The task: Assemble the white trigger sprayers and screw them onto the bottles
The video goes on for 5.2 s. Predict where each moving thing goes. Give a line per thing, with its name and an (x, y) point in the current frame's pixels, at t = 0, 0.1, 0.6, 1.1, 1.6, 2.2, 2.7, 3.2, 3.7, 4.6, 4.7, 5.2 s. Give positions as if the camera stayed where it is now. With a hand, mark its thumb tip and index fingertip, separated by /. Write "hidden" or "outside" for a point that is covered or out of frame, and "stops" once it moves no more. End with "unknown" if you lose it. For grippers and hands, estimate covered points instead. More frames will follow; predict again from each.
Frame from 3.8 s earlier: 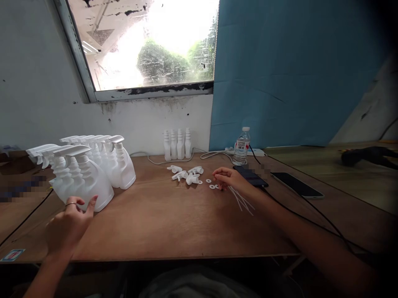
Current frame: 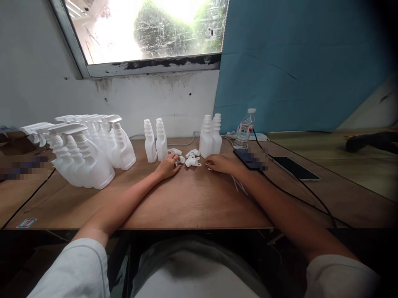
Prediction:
white trigger sprayer head: (179, 161) (179, 161) (184, 166) (188, 173) (190, 173) (189, 173) (192, 172) stops
small white ring gasket: (207, 164) (207, 164) (204, 160) (193, 166) (192, 169) hidden hidden hidden hidden hidden hidden hidden
thin white dip tube: hidden hidden hidden hidden hidden hidden hidden (236, 177) (225, 129) (216, 138) (211, 140) (194, 143)
left hand: (181, 166)/(183, 160) (181, 166)/(182, 160) (184, 166)/(184, 159) (190, 174)/(187, 166) (190, 177)/(192, 171) (191, 176)/(190, 171) (191, 177)/(193, 168) (192, 177)/(193, 171) (193, 178)/(195, 164) (193, 178)/(195, 165) (193, 178)/(194, 164) (194, 178)/(195, 172)
right hand: (206, 167)/(206, 166) (206, 167)/(206, 166) (205, 163)/(202, 159) (193, 168)/(193, 169) (194, 168)/(193, 171) (193, 172)/(191, 170) (206, 155)/(205, 158) (226, 172)/(233, 171) (215, 137)/(217, 140) (204, 149)/(203, 151) (198, 155)/(198, 158) (191, 163)/(196, 165)

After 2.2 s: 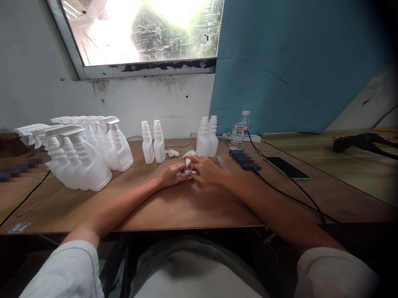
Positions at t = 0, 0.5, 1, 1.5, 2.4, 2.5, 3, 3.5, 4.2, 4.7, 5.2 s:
white plastic bottle: (148, 146) (148, 146) (148, 146) (148, 146) (148, 146) (148, 146) (148, 146) (148, 146) (148, 146) (147, 145) (145, 138)
white trigger sprayer head: (187, 174) (189, 173) (189, 173) (189, 173) (189, 173) (190, 172) (190, 173) (190, 173) (187, 175) (190, 166) (192, 170)
thin white dip tube: hidden hidden (231, 177) (220, 131) (212, 139) (208, 141) (191, 144) (190, 148) (182, 137) (195, 134) (178, 136)
left hand: (188, 177)/(188, 172) (189, 178)/(190, 169) (189, 178)/(190, 171) (190, 179)/(192, 165) (190, 179)/(192, 166) (190, 179)/(191, 165) (191, 179)/(192, 172) (191, 178)/(193, 170) (189, 174)/(182, 163) (151, 148)/(140, 136) (146, 149)/(141, 135)
right hand: (190, 173)/(188, 171) (203, 156)/(201, 159) (222, 173)/(229, 172) (211, 139)/(214, 141) (201, 150)/(200, 152) (195, 156)/(195, 159) (188, 164)/(193, 166) (188, 165)/(194, 168) (192, 174)/(182, 168) (197, 167)/(188, 160) (197, 171)/(189, 163)

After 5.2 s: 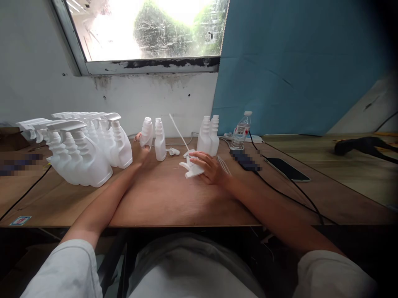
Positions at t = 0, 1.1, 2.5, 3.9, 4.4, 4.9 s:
white plastic bottle: (146, 136) (156, 143) (182, 161) stops
white trigger sprayer head: (193, 169) hidden (180, 121) (185, 124) (184, 125) (183, 127)
left hand: (147, 147)/(142, 132) (148, 144)/(149, 135) (181, 124)/(177, 115) (183, 123)/(182, 123) stops

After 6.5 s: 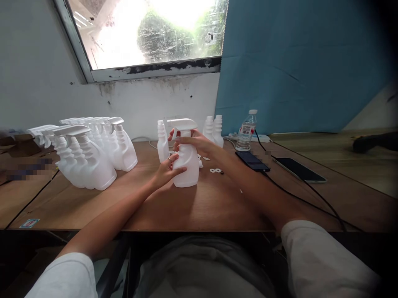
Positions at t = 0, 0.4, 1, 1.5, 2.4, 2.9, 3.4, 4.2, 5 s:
white plastic bottle: (186, 166) (185, 165) (114, 167) (107, 166) stops
white trigger sprayer head: (183, 125) (182, 124) (95, 133) (86, 133) stops
white trigger sprayer head: (175, 153) (175, 153) (175, 153) (175, 153) (182, 155) (183, 157) (186, 172) (192, 181) (195, 181)
small white ring gasket: (213, 171) (213, 171) (213, 171) (213, 171) (211, 171) (209, 171) (203, 166) (195, 177) hidden
left hand: (186, 169)/(184, 159) (185, 170)/(182, 161) (120, 171)/(108, 166) (121, 170)/(105, 158) (182, 161)/(183, 154) (184, 163)/(186, 153) (188, 175)/(189, 170) (195, 185)/(197, 179) (195, 187)/(198, 178)
right hand: (176, 140)/(172, 137) (174, 139)/(170, 137) (202, 156)/(200, 150) (208, 159)/(205, 159) (211, 173)/(210, 171) (209, 172)/(208, 172) (204, 165)/(206, 166) (200, 181)/(197, 180) (219, 161)/(217, 162)

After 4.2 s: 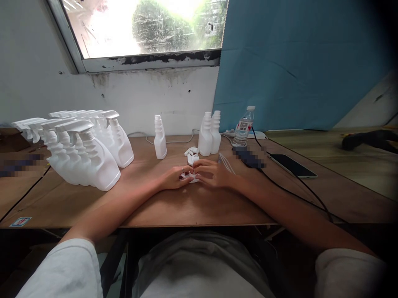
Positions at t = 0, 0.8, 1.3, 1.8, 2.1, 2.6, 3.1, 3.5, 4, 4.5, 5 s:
thin white dip tube: hidden hidden (233, 172) (234, 172) (235, 172) (236, 170) (222, 148) (209, 156) (211, 140) (200, 137) (194, 136)
right hand: (198, 177)/(195, 176) (217, 157)/(214, 158) (227, 169)/(235, 169) (228, 168)/(236, 170) (230, 170)/(237, 171) (229, 168)/(234, 169) (221, 148)/(224, 146) (205, 171)/(205, 172) (198, 162)/(198, 165) (193, 165)/(197, 169) (191, 167)/(197, 172)

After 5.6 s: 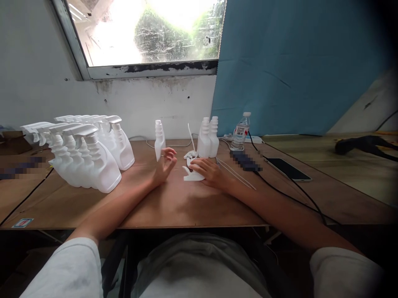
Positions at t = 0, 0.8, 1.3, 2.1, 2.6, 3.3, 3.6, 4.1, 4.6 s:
white plastic bottle: (160, 141) (159, 143) (164, 144) (185, 153) (189, 162) (185, 164) stops
white trigger sprayer head: (193, 175) (198, 180) (206, 165) (218, 141) (192, 122) (186, 124) (187, 123) (185, 120) (187, 125)
thin white dip tube: (192, 142) (180, 146) hidden hidden hidden hidden hidden hidden hidden
left hand: (176, 158)/(173, 153) (153, 155)/(153, 146) (154, 154)/(156, 145) (177, 163)/(177, 152) (185, 173)/(182, 160) (188, 123)/(184, 124) (186, 121)/(184, 125) (183, 116)/(183, 120) (187, 121)/(185, 123)
right hand: (198, 174)/(188, 169) (197, 182)/(190, 170) unknown

